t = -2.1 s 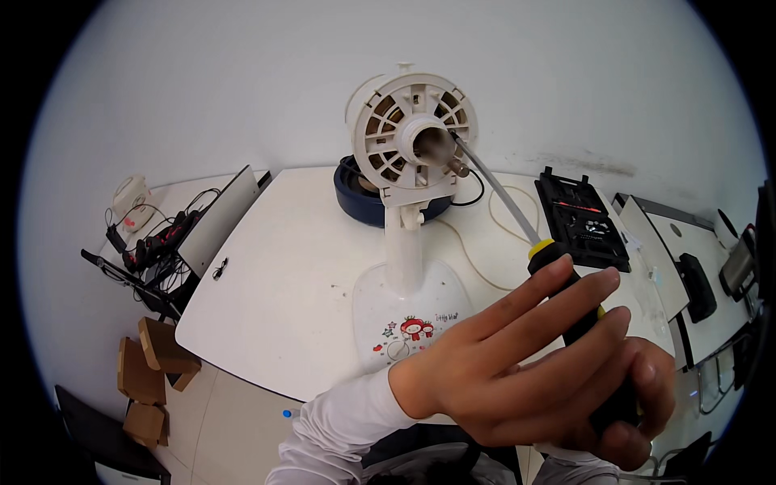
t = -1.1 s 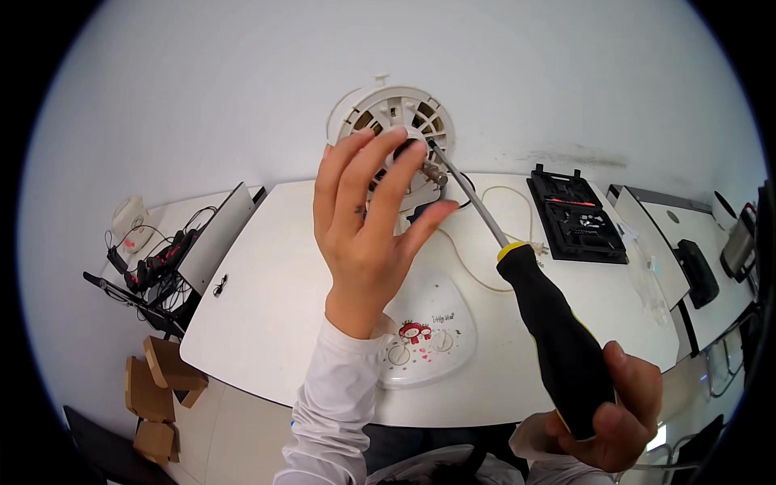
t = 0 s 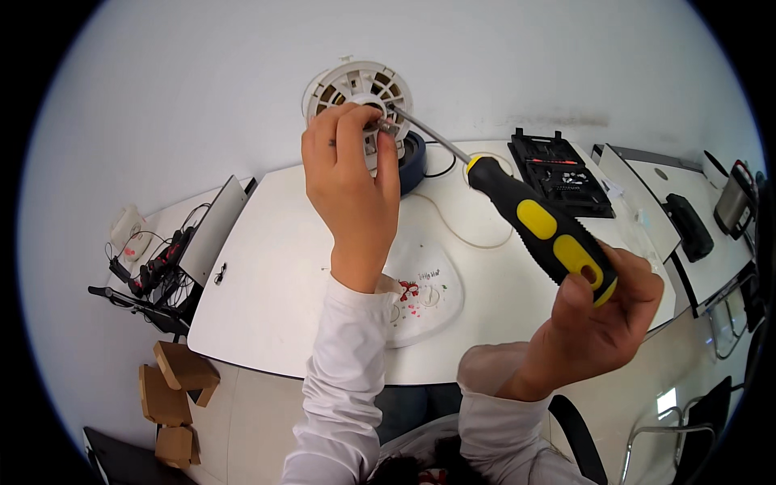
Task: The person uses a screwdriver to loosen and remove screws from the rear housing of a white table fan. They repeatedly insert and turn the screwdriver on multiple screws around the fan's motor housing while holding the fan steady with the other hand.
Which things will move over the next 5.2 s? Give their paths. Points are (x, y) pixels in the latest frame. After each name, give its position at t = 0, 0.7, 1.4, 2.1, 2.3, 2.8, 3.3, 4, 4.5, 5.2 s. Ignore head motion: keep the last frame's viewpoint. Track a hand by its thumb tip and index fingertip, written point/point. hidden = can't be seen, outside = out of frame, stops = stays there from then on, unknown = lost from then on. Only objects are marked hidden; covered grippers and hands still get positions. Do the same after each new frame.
black and yellow screwdriver: (480, 170) (484, 198) (487, 211) (500, 291) (560, 320) (624, 302) (602, 253) (616, 300) stops
left hand: (380, 130)/(377, 117) (372, 137)/(374, 121) (380, 142)/(382, 119) (376, 177)/(362, 127) (366, 285)/(349, 242) (427, 351)/(433, 327) (435, 356)/(436, 331) (116, 367)/(102, 270) unknown
right hand: (536, 271)/(611, 255) (544, 276)/(564, 259) (507, 291)/(543, 257) (541, 312)/(550, 293) (610, 317)/(601, 309) (650, 308)/(633, 302) (638, 257)/(623, 256) (633, 260)/(623, 267) stops

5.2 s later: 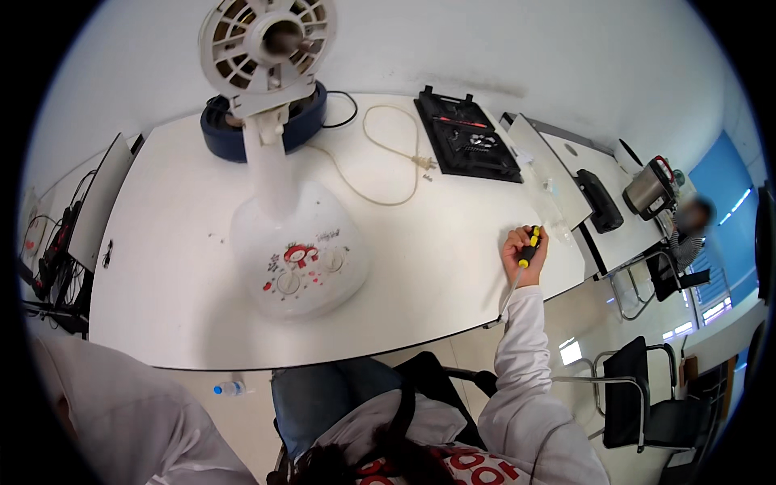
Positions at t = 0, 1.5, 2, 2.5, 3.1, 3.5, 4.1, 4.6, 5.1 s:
black and yellow screwdriver: (524, 262) (508, 261) (517, 248) (438, 169) (413, 255) (375, 328) (368, 326) (365, 328) (379, 325)
small silver screw: (427, 177) (427, 177) (427, 177) hidden hidden hidden (343, 308) (346, 316) (366, 324)
right hand: (540, 226)/(530, 232) (532, 225)/(519, 231) (525, 195)/(513, 204) (431, 182)/(439, 166) (388, 265)/(379, 245) (345, 333)/(329, 315) (353, 318)/(332, 297) (355, 318)/(330, 299) (352, 328)/(335, 311)

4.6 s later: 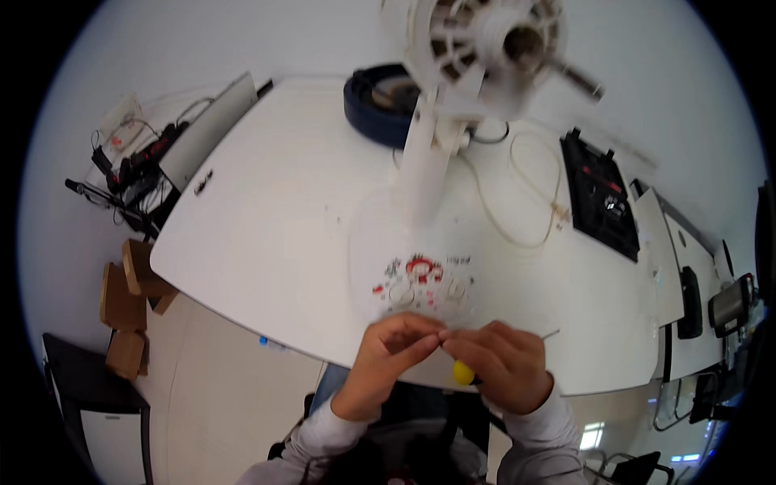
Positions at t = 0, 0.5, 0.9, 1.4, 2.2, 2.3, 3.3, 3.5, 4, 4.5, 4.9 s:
black and yellow screwdriver: (472, 372) (487, 375) (625, 392) (602, 388) (598, 387) (597, 387) (628, 322) (643, 329) (692, 263) (672, 272) (688, 272)
small silver screw: (441, 338) (451, 352) (427, 339) (457, 376) (457, 377) (457, 376) (556, 118) (546, 91) (494, 49) (480, 66) (500, 62)
left hand: (433, 338)/(442, 332) (429, 361)/(439, 346) (413, 338)/(417, 338) (433, 366)/(434, 358) (433, 373)/(434, 363) (434, 373)/(435, 364) (334, 313)/(326, 281) (340, 315)/(336, 294) (374, 75)/outside (470, 124)/(521, 68) (481, 131)/(540, 77)
right hand: (463, 356)/(453, 333) (455, 364)/(451, 346) (693, 421)/(671, 411) (675, 380)/(657, 384) (668, 384)/(648, 385) (666, 385)/(647, 386) (618, 414)/(640, 371) (638, 422)/(664, 386) unknown

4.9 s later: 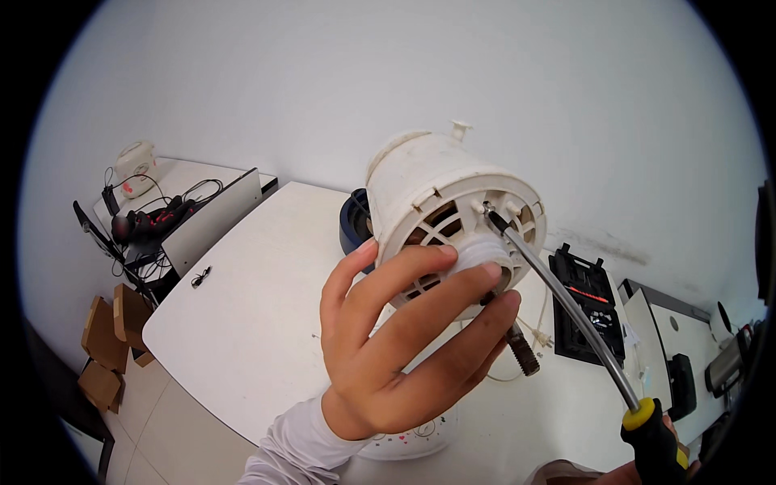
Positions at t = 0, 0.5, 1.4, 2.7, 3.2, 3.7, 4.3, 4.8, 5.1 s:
black and yellow screwdriver: (640, 417) (638, 404) (655, 397) (606, 426) (609, 400) (598, 414) (596, 417) (601, 405) (597, 415)
left hand: (445, 336)/(500, 305) (458, 332)/(501, 305) (472, 351)/(519, 305) unknown

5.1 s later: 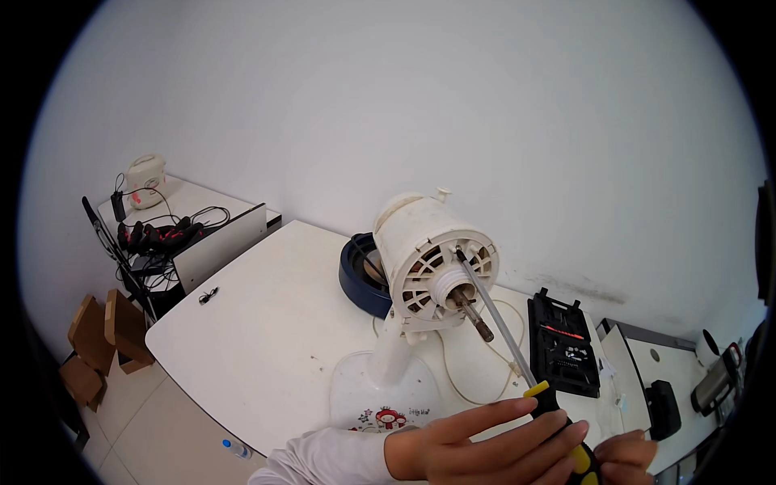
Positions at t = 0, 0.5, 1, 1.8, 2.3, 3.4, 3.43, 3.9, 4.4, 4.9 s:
black and yellow screwdriver: (538, 392) (557, 379) (556, 380) (558, 377) (570, 362) (571, 366) (571, 367) (561, 366) (556, 372) (563, 375)
left hand: (562, 458)/(574, 456) (575, 460)/(599, 438) (582, 449)/(613, 433) (578, 450)/(607, 441) (448, 270)/(460, 220) (436, 263)/(457, 223) stops
right hand: outside/(618, 467) (580, 464)/(636, 448) outside/(660, 459) outside/(638, 475) (614, 450)/(662, 410) (616, 447)/(649, 407) (609, 455)/(652, 412) (629, 445)/(654, 400) (630, 458)/(629, 415) (600, 446)/(642, 413)

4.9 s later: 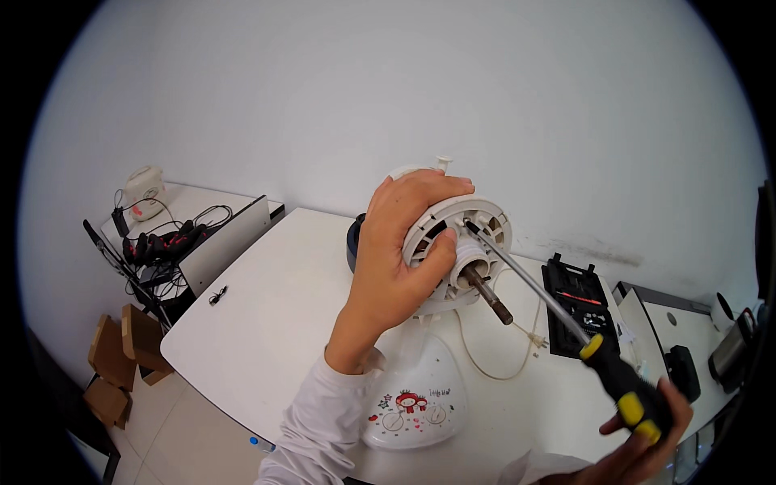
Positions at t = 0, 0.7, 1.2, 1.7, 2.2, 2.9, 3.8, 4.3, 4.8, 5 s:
black and yellow screwdriver: (594, 349) (640, 319) (653, 302) (644, 313) (624, 326) (589, 329) (606, 322) (616, 334) (620, 355) (630, 352)
small silver screw: (467, 222) (490, 213) (490, 209) (485, 212) (471, 213) (484, 228) (482, 226) (477, 220) (482, 214) (491, 214)
left hand: (451, 235)/(468, 192) (468, 230)/(479, 196) (468, 228)/(479, 196) (463, 228)/(475, 195) (455, 227)/(468, 192) (440, 217)/(460, 185) (452, 219)/(464, 186) (458, 224)/(466, 190) (460, 226)/(465, 191) (465, 231)/(468, 195)
right hand: (633, 427)/(674, 390) (671, 419)/(718, 351) (693, 406)/(731, 336) (674, 412)/(720, 346) (648, 432)/(700, 367) (618, 433)/(669, 385) (643, 431)/(714, 374) (651, 430)/(702, 391) (617, 457)/(684, 417) (623, 472)/(702, 408)

